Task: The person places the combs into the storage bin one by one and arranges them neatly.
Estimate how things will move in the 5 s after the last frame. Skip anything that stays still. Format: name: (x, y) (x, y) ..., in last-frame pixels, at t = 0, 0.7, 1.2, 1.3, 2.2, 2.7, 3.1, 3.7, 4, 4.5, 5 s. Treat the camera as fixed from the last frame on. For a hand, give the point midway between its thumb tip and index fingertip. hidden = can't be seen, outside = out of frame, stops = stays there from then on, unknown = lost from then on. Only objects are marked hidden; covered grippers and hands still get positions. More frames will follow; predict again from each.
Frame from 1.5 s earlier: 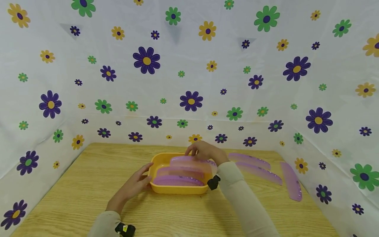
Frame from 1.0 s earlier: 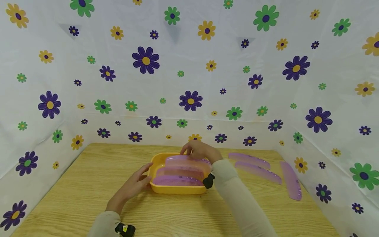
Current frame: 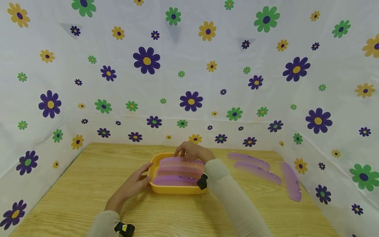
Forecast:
translucent purple comb: (182, 165) (180, 168) (179, 169) (179, 169) (179, 170) stops
right hand: (181, 156) (177, 160) (177, 161) (177, 161) (178, 161) (179, 162) (180, 162) (178, 163) (178, 163) (182, 162) (188, 159)

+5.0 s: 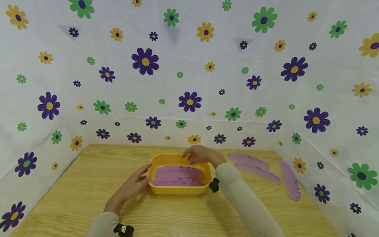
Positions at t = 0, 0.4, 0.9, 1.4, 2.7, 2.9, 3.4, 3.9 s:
right hand: (187, 160) (192, 160) (197, 160) (206, 160) (228, 162) (231, 163) (239, 165) (248, 166)

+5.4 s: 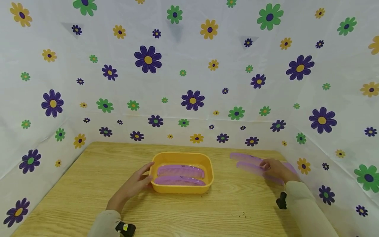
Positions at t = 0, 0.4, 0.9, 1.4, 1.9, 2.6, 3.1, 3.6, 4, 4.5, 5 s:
translucent purple comb: (260, 172) (260, 172) (261, 173) (260, 172) (259, 171) (255, 171) (251, 169) (248, 168) (245, 166) (242, 163) (237, 159)
right hand: (261, 168) (261, 168) (261, 170) (261, 168) (261, 166) (256, 165) (251, 163) (248, 161) (245, 159) (242, 156) (237, 152)

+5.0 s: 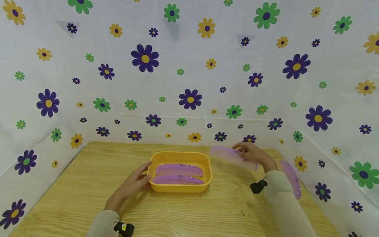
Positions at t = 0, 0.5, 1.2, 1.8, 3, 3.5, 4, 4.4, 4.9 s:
translucent purple comb: (235, 158) (225, 157) (216, 158) (212, 159) (200, 163) (193, 166) (188, 169) (185, 170) (182, 172)
right hand: (234, 150) (227, 150) (218, 152) (213, 152) (201, 156) (196, 158) (190, 161) (189, 161) (187, 163)

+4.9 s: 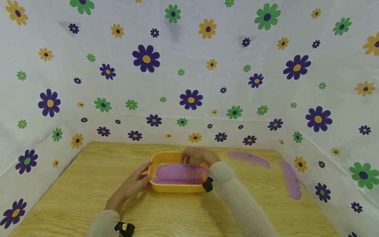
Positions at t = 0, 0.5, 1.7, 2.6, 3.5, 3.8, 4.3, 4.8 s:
translucent purple comb: (182, 172) (180, 174) (178, 175) (177, 177) (177, 179) stops
right hand: (188, 163) (185, 166) (183, 170) (182, 172) (182, 174) (181, 174) (181, 171) (190, 161)

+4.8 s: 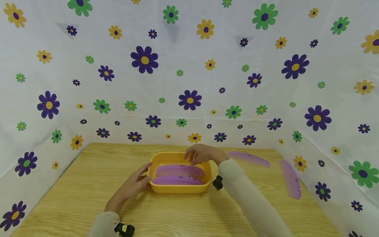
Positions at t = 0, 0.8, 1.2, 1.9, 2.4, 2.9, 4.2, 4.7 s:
right hand: (189, 161) (214, 152) (225, 151) (238, 154) (243, 156) (246, 156) (246, 161) (246, 160)

